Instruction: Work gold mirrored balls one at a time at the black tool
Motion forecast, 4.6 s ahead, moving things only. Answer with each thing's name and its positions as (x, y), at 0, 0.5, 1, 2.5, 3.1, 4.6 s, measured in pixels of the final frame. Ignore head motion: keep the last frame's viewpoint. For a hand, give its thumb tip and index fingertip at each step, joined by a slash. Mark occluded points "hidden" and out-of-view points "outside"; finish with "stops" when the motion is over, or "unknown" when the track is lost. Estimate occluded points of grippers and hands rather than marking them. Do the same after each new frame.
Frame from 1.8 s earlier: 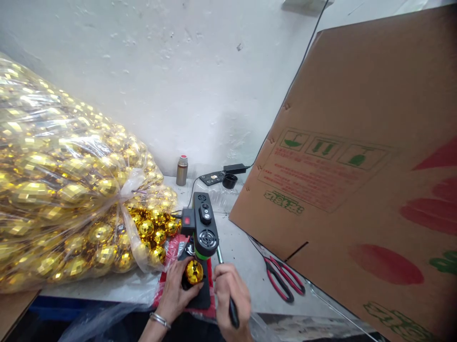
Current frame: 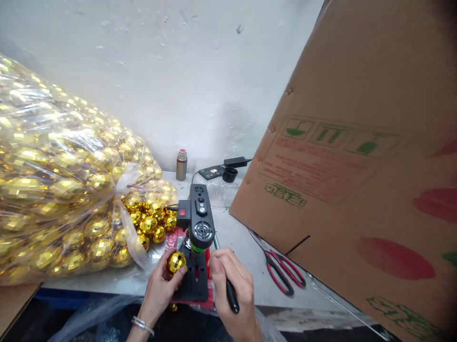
gold mirrored ball: (176, 263) (182, 261) (192, 268) (194, 268) (193, 268) (168, 314)
black-handled drill press lever: (231, 292) (231, 290) (231, 293) (223, 302) (223, 304) (227, 295)
left hand: (183, 264)/(175, 249) (183, 265)/(175, 250) (193, 276)/(190, 257) (194, 276)/(191, 257) (194, 277)/(191, 257) (173, 304)/(177, 285)
right hand: (216, 260)/(209, 278) (216, 259)/(210, 278) (216, 261)/(209, 277) (218, 277)/(205, 288) (216, 280)/(204, 288) (217, 265)/(207, 280)

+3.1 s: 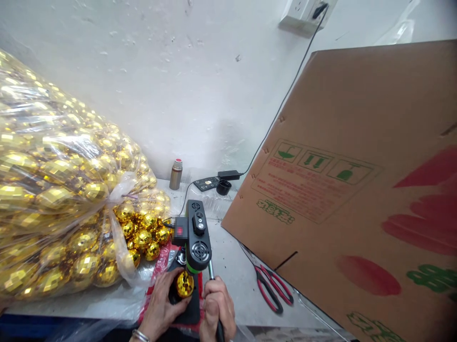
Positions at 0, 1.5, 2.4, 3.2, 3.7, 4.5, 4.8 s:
gold mirrored ball: (184, 284) (156, 338) hidden hidden hidden hidden hidden
gold mirrored ball: hidden hidden hidden (179, 284) (182, 281) (180, 283) (173, 273)
black-handled drill press lever: (218, 327) (224, 318) (228, 316) (228, 319) (229, 320) (232, 311) (232, 311)
left hand: (184, 294)/(182, 271) (161, 326)/(166, 305) unknown
right hand: (212, 300)/(199, 309) (214, 284)/(204, 301) (216, 280)/(206, 299) (216, 281)/(206, 299) (216, 284)/(206, 300) (217, 273)/(211, 297) (216, 276)/(210, 297)

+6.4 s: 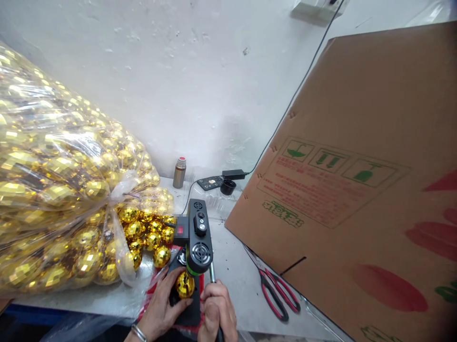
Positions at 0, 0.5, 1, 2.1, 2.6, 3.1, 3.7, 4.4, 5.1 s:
gold mirrored ball: (162, 256) (162, 256) (162, 256) (162, 256) (163, 253) (164, 287) (180, 281) (185, 283) (184, 284)
black-handled drill press lever: (218, 330) (218, 328) (218, 330) (225, 325) (224, 327) (232, 316) (230, 321) (228, 328) (218, 331)
right hand: (214, 300)/(197, 312) (213, 299)/(197, 312) (213, 300)/(197, 312) (215, 287)/(204, 307) (214, 290)/(202, 308) (217, 276)/(207, 303) (215, 282)/(207, 307) (215, 289)/(204, 305) (215, 300)/(199, 316)

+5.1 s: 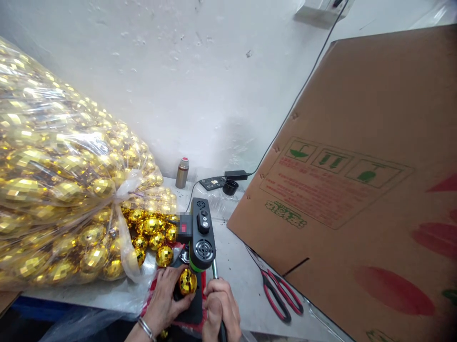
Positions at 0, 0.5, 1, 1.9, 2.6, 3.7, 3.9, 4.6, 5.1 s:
gold mirrored ball: (187, 281) (187, 281) (185, 281) (184, 284) (173, 332) hidden hidden hidden hidden
gold mirrored ball: (165, 256) (165, 256) (165, 256) (165, 256) (165, 256) (177, 273) (182, 275) (186, 282) (188, 282)
black-handled drill press lever: (221, 326) (221, 327) (221, 326) (212, 328) (232, 315) (234, 312) (233, 315) (233, 318) (222, 330)
left hand: (188, 290)/(188, 269) (188, 290)/(189, 269) (189, 290)/(189, 268) (189, 288)/(189, 268) (181, 333)/(178, 291) (180, 279)/(174, 259) (184, 280)/(179, 261) (186, 294)/(184, 269) (189, 294)/(186, 269)
right hand: (218, 296)/(202, 312) (217, 296)/(201, 311) (216, 295)/(202, 309) (212, 301)/(198, 308) (219, 277)/(208, 297) (219, 274)/(212, 300) (218, 277)/(211, 300) (219, 279)/(209, 299) (216, 292)/(205, 307)

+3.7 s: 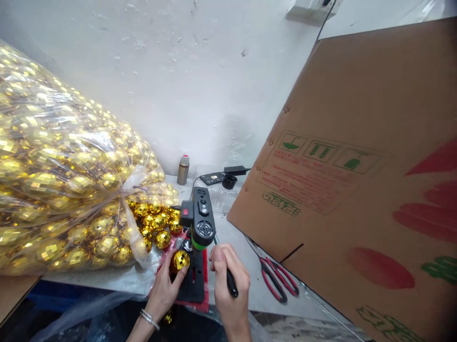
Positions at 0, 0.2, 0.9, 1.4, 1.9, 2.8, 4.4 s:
gold mirrored ball: (181, 260) (186, 263) (190, 269) (192, 269) (192, 269) (191, 268) hidden
black-handled drill press lever: (231, 280) (230, 283) (230, 285) (221, 299) (222, 300) (221, 301) (226, 291)
left hand: (184, 265)/(178, 249) (187, 267)/(183, 251) (190, 279)/(188, 257) (193, 279)/(189, 258) (192, 279)/(189, 258) (193, 279)/(190, 258) (170, 277)/(178, 263)
right hand: (218, 251)/(212, 272) (217, 253)/(211, 272) (218, 256)/(209, 272) (216, 269)/(206, 282) (215, 273)/(204, 284) (217, 274)/(204, 285) (215, 262)/(206, 276)

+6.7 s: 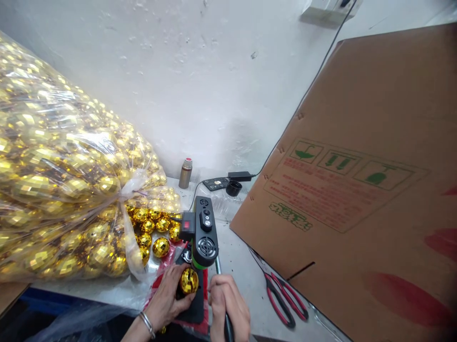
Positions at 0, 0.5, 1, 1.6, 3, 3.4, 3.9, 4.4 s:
gold mirrored ball: (189, 280) (189, 281) (189, 281) (189, 282) (161, 332) hidden hidden hidden
gold mirrored ball: (161, 248) (161, 248) (161, 248) (161, 248) (161, 248) (159, 252) (157, 257) (170, 279)
black-handled drill press lever: (227, 324) (223, 323) (223, 322) (222, 323) (227, 324) (226, 323) (230, 321) (235, 316)
left hand: (188, 292)/(190, 267) (188, 293)/(190, 268) (188, 292)/(190, 268) (188, 293)/(190, 268) (168, 320)/(174, 298) (162, 251)/(174, 240) (160, 251)/(159, 244) (175, 275)/(172, 265)
right hand: (218, 288)/(205, 304) (218, 292)/(204, 309) (219, 293)/(203, 309) (219, 293)/(203, 309) (219, 285)/(205, 300) (219, 285)/(204, 306) (221, 283)/(208, 303) (222, 276)/(212, 296)

